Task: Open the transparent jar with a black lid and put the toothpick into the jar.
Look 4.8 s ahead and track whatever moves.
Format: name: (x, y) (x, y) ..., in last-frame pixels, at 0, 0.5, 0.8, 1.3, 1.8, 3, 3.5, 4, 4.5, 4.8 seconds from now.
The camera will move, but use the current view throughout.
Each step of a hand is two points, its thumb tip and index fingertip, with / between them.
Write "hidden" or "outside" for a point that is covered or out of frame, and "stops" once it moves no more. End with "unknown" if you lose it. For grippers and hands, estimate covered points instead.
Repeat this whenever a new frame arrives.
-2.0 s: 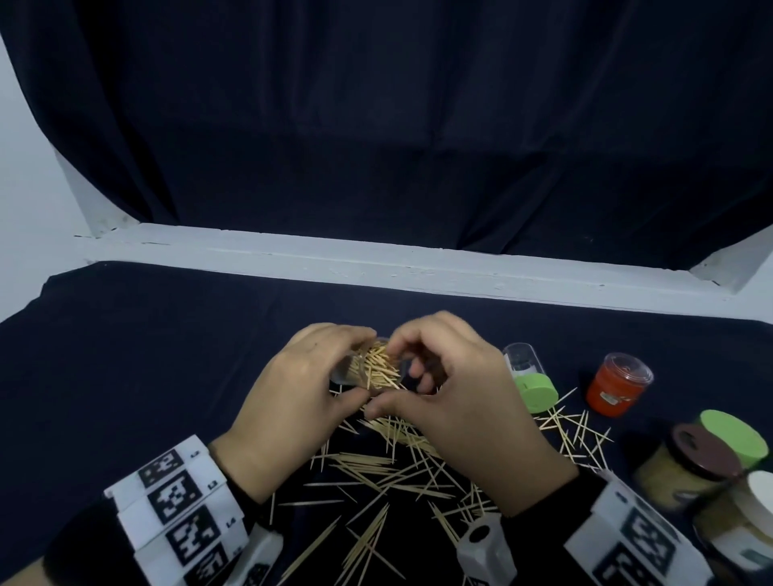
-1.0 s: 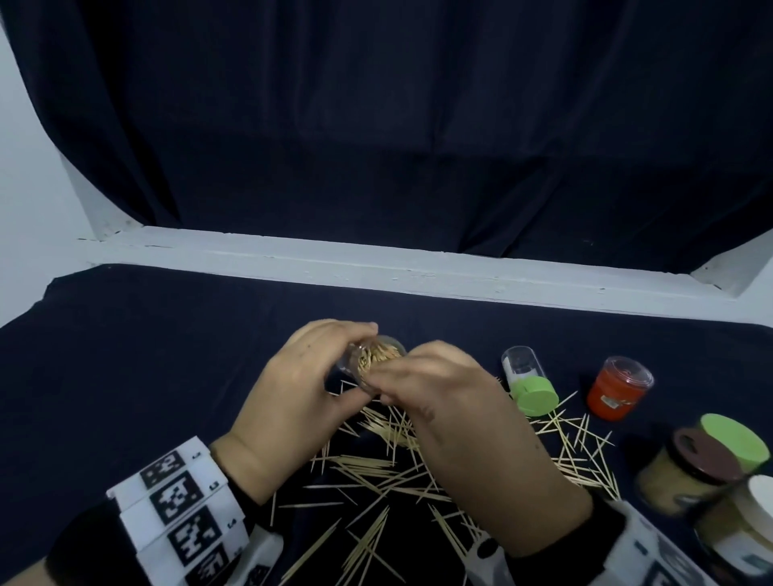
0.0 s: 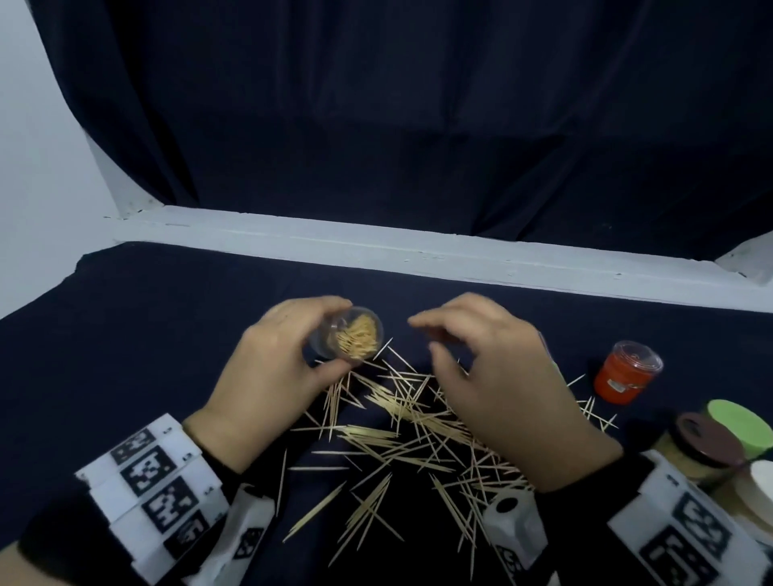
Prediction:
transparent toothpick jar: (348, 336) (300, 362) (310, 361) (302, 358) (308, 361) (319, 374) (325, 388) (337, 402) (344, 391) (369, 377)
bunch of toothpicks: hidden hidden hidden hidden (373, 422) (381, 381) (357, 388) (357, 394) (363, 387) (387, 372)
left hand: (356, 370)/(349, 308) (311, 393)/(304, 339) (317, 386)/(307, 338) (310, 384)/(297, 338) (317, 389)/(305, 339) (324, 393)/(319, 350) (334, 407)/(339, 363) (353, 424)/(360, 374) (359, 420)/(359, 357) (386, 408)/(381, 343)
right hand: (434, 340)/(402, 317) (364, 493)/(354, 460) (382, 418)/(379, 417) (402, 398)/(386, 397) (372, 462)/(388, 401) (396, 396)/(412, 397) (380, 391)/(383, 384) (367, 400)/(365, 371) (365, 378)/(351, 365) (393, 360)/(381, 357)

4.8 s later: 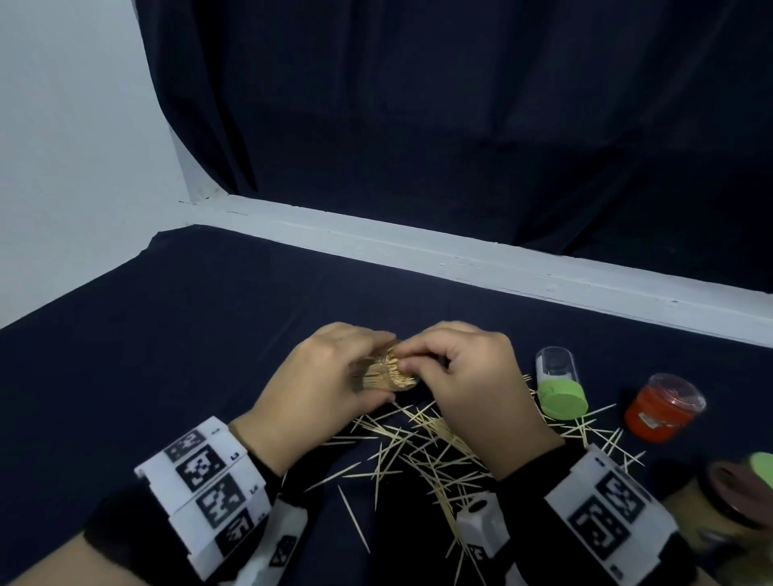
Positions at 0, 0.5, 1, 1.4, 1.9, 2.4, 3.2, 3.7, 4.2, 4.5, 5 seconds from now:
transparent toothpick jar: (380, 371) (411, 367) (429, 358) (435, 365) (436, 357) (431, 346) (444, 367) (442, 356) (429, 360) (441, 372) (424, 370)
left hand: (394, 403)/(396, 340) (434, 403)/(429, 337) (443, 386)/(438, 328) (451, 394)/(443, 335) (451, 386)/(440, 329) (436, 378)/(438, 320) (454, 388)/(453, 336) (447, 381)/(446, 324) (440, 396)/(438, 327) (447, 405)/(455, 347) (428, 401)/(435, 347)
right hand: (404, 358)/(392, 353) (436, 360)/(423, 353) (452, 358)/(441, 347) (468, 370)/(453, 366) (469, 360)/(462, 347) (443, 388)/(428, 367) (472, 365)/(455, 365) (476, 352)/(466, 338) (522, 368)/(507, 345) (516, 385)/(513, 364) (489, 412)/(469, 378)

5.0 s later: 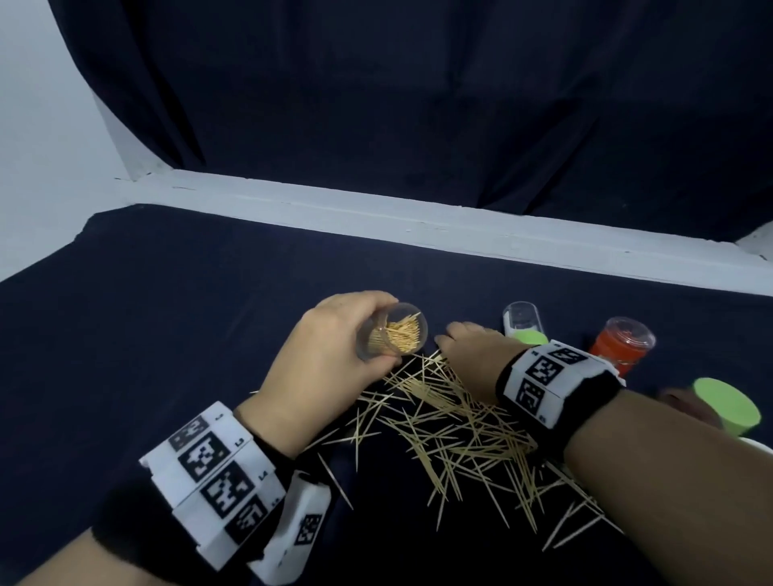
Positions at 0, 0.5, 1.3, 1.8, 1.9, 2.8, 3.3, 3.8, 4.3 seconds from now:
transparent toothpick jar: (394, 331) (385, 333) (391, 341) (395, 344) (397, 345) (400, 350) (399, 352) (404, 353) (411, 375)
bunch of toothpicks: hidden hidden hidden hidden (436, 381) (433, 386) (448, 335) (450, 353) (421, 367)
left hand: (401, 361)/(403, 307) (391, 362)/(395, 308) (400, 367)/(402, 320) (403, 369)/(407, 321) (404, 369)/(408, 322) (406, 377)/(411, 326) (403, 375)/(409, 329) (407, 374)/(414, 329) (413, 408)/(429, 357)
right hand: (461, 368)/(440, 339) (457, 376)/(442, 316) (426, 416)/(439, 335) (424, 421)/(440, 346) (424, 419)/(442, 362) (448, 400)/(444, 383) (457, 359)/(463, 367) (486, 360)/(478, 362) (454, 366)/(456, 378)

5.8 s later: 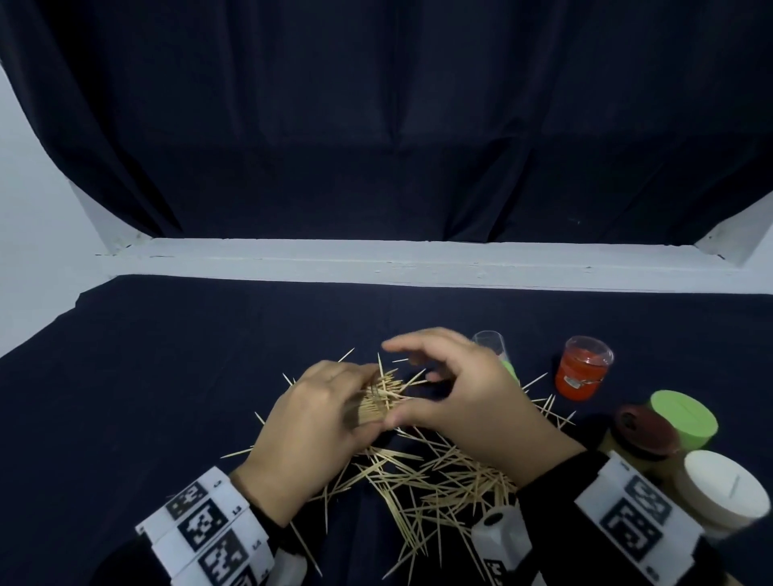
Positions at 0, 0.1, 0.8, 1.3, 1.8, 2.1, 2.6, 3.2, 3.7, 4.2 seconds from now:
transparent toothpick jar: (371, 404) (372, 407) (374, 402) (379, 402) (375, 400) (379, 401) (381, 391) (383, 392) (375, 380) (376, 382)
left hand: (390, 434)/(378, 377) (392, 435)/(384, 379) (393, 434)/(386, 374) (393, 431)/(385, 372) (392, 433)/(384, 375) (399, 429)/(391, 373) (381, 420)/(383, 364) (400, 414)/(395, 366) (389, 401)/(378, 353) (388, 401)/(377, 352)
right hand: (380, 420)/(378, 355) (376, 433)/(367, 387) (394, 384)/(385, 377) (400, 391)/(392, 390) (386, 407)/(382, 396) (390, 408)/(388, 400) (406, 392)/(401, 390) (399, 399)/(390, 400) (379, 395)/(365, 383) (387, 386)/(378, 391)

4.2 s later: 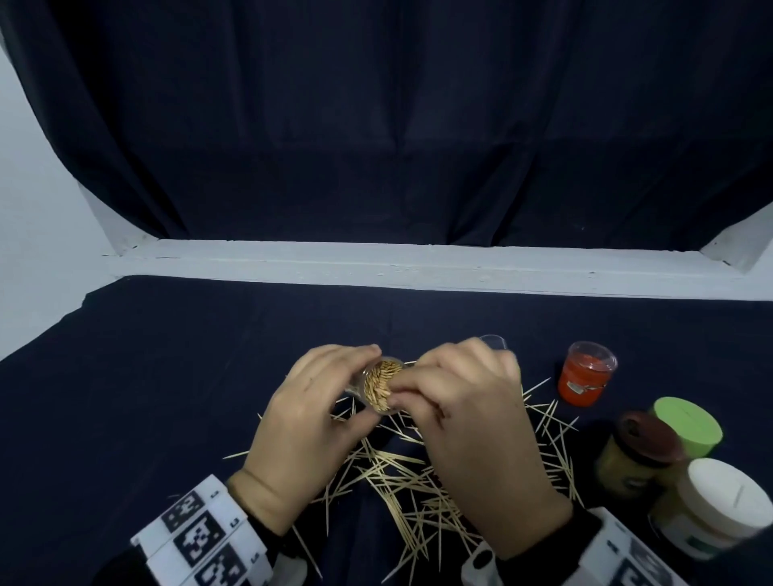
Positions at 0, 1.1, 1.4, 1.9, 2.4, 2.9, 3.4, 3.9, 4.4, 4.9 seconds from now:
transparent toothpick jar: (378, 384) (347, 396) (360, 400) (347, 392) (346, 392) (358, 400) (359, 402) (359, 405) (356, 407) (362, 417)
bunch of toothpicks: hidden hidden hidden hidden (487, 489) (487, 489) (450, 460) (423, 412) (385, 399) (377, 410)
left hand: (390, 403)/(380, 355) (350, 426)/(345, 371) (365, 428)/(360, 376) (351, 418)/(347, 370) (350, 420)/(345, 369) (361, 428)/(358, 378) (364, 430)/(360, 378) (364, 427)/(360, 377) (365, 430)/(364, 379) (374, 444)/(376, 395)
right hand: (390, 389)/(381, 394) (395, 487)/(407, 445) (411, 462)/(432, 473) (411, 422)/(419, 409) (469, 438)/(423, 423) (494, 514)/(430, 451) (466, 470)/(449, 434) (456, 424)/(453, 423) (414, 404)/(426, 413) (385, 436)/(361, 368)

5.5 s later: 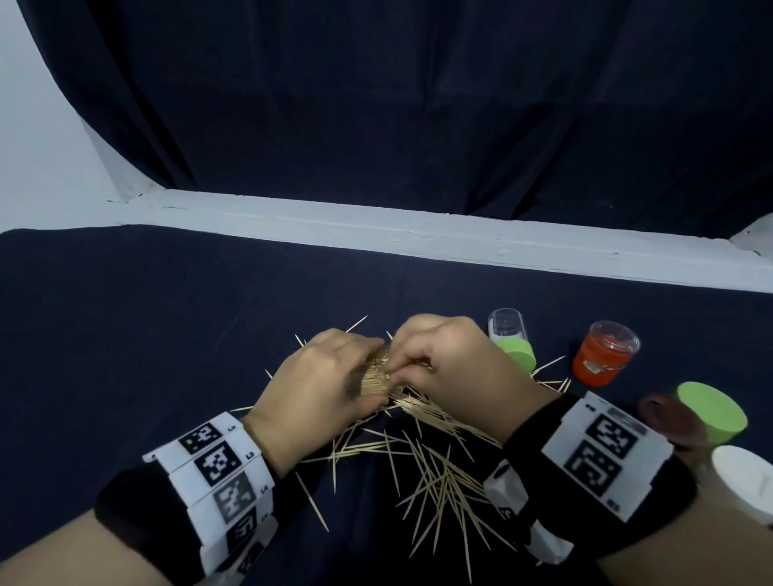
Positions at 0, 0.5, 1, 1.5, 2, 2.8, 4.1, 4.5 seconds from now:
transparent toothpick jar: (372, 375) (374, 363) (373, 372) (375, 368) (380, 363) (381, 364) (372, 363) (384, 360)
bunch of toothpicks: (386, 366) (394, 352) (400, 369) (399, 365) (403, 352) hidden hidden hidden
left hand: (389, 405)/(385, 351) (386, 394)/(378, 337) (392, 392)/(388, 350) (398, 392)/(388, 341) (396, 390)/(392, 336) (401, 392)/(394, 338) (396, 382)/(392, 339) (397, 384)/(391, 334)
right hand: (386, 377)/(385, 373) (406, 360)/(404, 341) (416, 365)/(396, 359) (388, 389)/(384, 352) (405, 379)/(398, 342) (424, 379)/(408, 377) (380, 371)/(383, 351) (399, 355)/(397, 334)

